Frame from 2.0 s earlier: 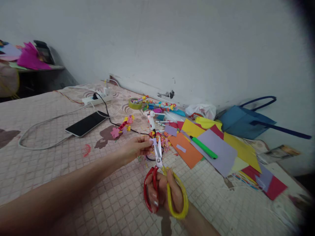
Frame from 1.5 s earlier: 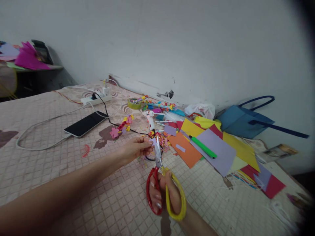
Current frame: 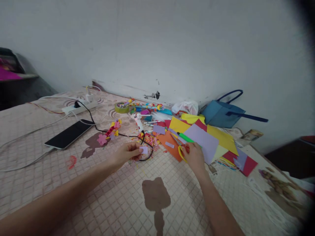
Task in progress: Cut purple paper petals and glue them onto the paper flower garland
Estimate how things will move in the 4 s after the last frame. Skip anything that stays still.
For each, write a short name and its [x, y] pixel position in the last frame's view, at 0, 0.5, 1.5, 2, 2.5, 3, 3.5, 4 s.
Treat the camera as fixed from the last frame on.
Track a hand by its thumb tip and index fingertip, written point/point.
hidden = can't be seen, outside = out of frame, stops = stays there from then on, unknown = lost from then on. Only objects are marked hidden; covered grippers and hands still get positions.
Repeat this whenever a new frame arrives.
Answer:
small purple paper piece: [144, 150] [146, 154] [150, 161] stops
small purple paper petal piece: hidden [159, 152] [151, 161] stops
left hand: [145, 150]/[141, 153] [148, 155]/[144, 156] [152, 161]/[148, 163] [150, 164]/[151, 163] [151, 163]/[148, 158] [151, 164]/[148, 163] stops
right hand: [180, 147]/[181, 147] [162, 153]/[164, 157] [153, 158]/[153, 164] [154, 159]/[155, 163] [154, 159]/[152, 164] [151, 161]/[152, 165] [150, 163]/[151, 166] [152, 160]/[152, 165]

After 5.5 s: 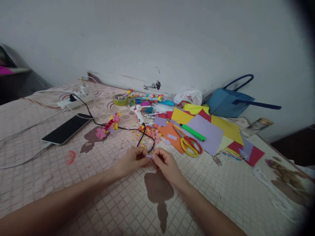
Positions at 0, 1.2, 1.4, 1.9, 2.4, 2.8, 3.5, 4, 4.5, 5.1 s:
small purple paper piece: [150, 157] [148, 168] stops
small purple paper petal piece: [151, 157] [169, 139] [164, 140] [153, 153] [153, 154] stops
left hand: [153, 160]/[148, 162] [146, 161]/[148, 160] [149, 155]/[149, 152] [149, 155]/[153, 155] [153, 155]/[151, 156] [152, 156]/[148, 154] [153, 156]/[149, 159] stops
right hand: [152, 155]/[154, 162] [170, 142]/[172, 143] [165, 142]/[166, 144] [158, 148]/[156, 155] [155, 152]/[156, 157] [154, 154]/[154, 158] [156, 151]/[155, 158] [156, 151]/[154, 158] [153, 154]/[154, 158] [153, 154]/[153, 159]

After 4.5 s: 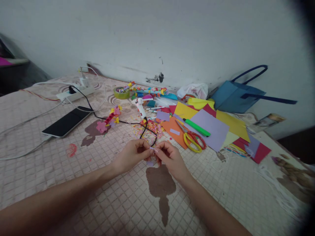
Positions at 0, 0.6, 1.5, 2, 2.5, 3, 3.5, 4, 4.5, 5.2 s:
red and yellow scissors: [190, 137] [190, 137] [190, 137] [190, 137] [190, 137] [190, 137] [189, 136] [191, 130] [168, 143] [168, 145]
small purple paper petal piece: [152, 150] [152, 149] [153, 148] [152, 150] [152, 151] [152, 151] [149, 142] [149, 141] [153, 147] [153, 152]
left hand: [154, 151]/[150, 154] [153, 151]/[151, 154] [152, 148]/[149, 152] [152, 148]/[149, 152] [153, 149]/[150, 155] [153, 150]/[150, 154] [150, 143]/[146, 146] [150, 142]/[146, 144] [154, 149]/[149, 151] [155, 151]/[151, 155]
right hand: [155, 149]/[156, 153] [155, 149]/[155, 154] [157, 146]/[157, 153] [154, 149]/[154, 155] [154, 148]/[156, 154] [154, 149]/[154, 155] [190, 139]/[196, 138] [193, 134]/[196, 134] [157, 148]/[159, 147] [156, 150]/[160, 148]

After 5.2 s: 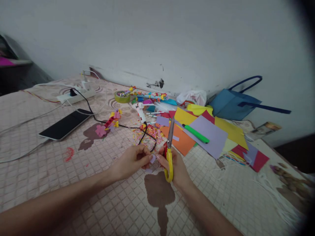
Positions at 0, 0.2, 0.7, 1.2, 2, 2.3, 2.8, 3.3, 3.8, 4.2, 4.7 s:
red and yellow scissors: [168, 151] [168, 152] [171, 153] [162, 159] [158, 161] stops
small purple paper petal piece: [153, 159] [152, 159] [149, 137] [146, 132] stops
left hand: [154, 157]/[151, 161] [155, 158]/[150, 163] [153, 135]/[149, 139] [148, 132]/[146, 136] [146, 132]/[144, 135] stops
right hand: [156, 156]/[160, 154] [155, 157]/[160, 154] [164, 154]/[159, 154] [153, 161]/[158, 168] [152, 164]/[160, 169] [153, 164]/[160, 169] stops

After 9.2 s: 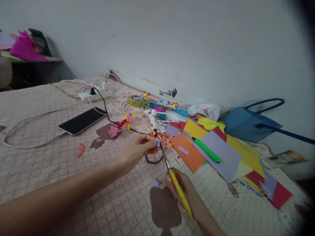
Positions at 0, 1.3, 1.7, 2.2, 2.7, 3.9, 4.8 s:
red and yellow scissors: [172, 174] [171, 174] [179, 169] [184, 165] [181, 166] [172, 175] [172, 176]
small purple paper petal piece: [157, 142] [158, 142] [161, 151] [167, 174] [165, 176] [158, 142] [158, 142]
left hand: [160, 142]/[156, 143] [160, 142]/[155, 143] [163, 150]/[161, 151] [165, 173]/[170, 177] [169, 174]/[163, 177] [159, 142]/[157, 145] [160, 142]/[157, 144]
right hand: [163, 176]/[171, 186] [161, 178]/[169, 186] [175, 166]/[169, 177] [172, 172]/[173, 171] [168, 172]/[172, 173] [163, 178]/[170, 186] [164, 178]/[171, 187]

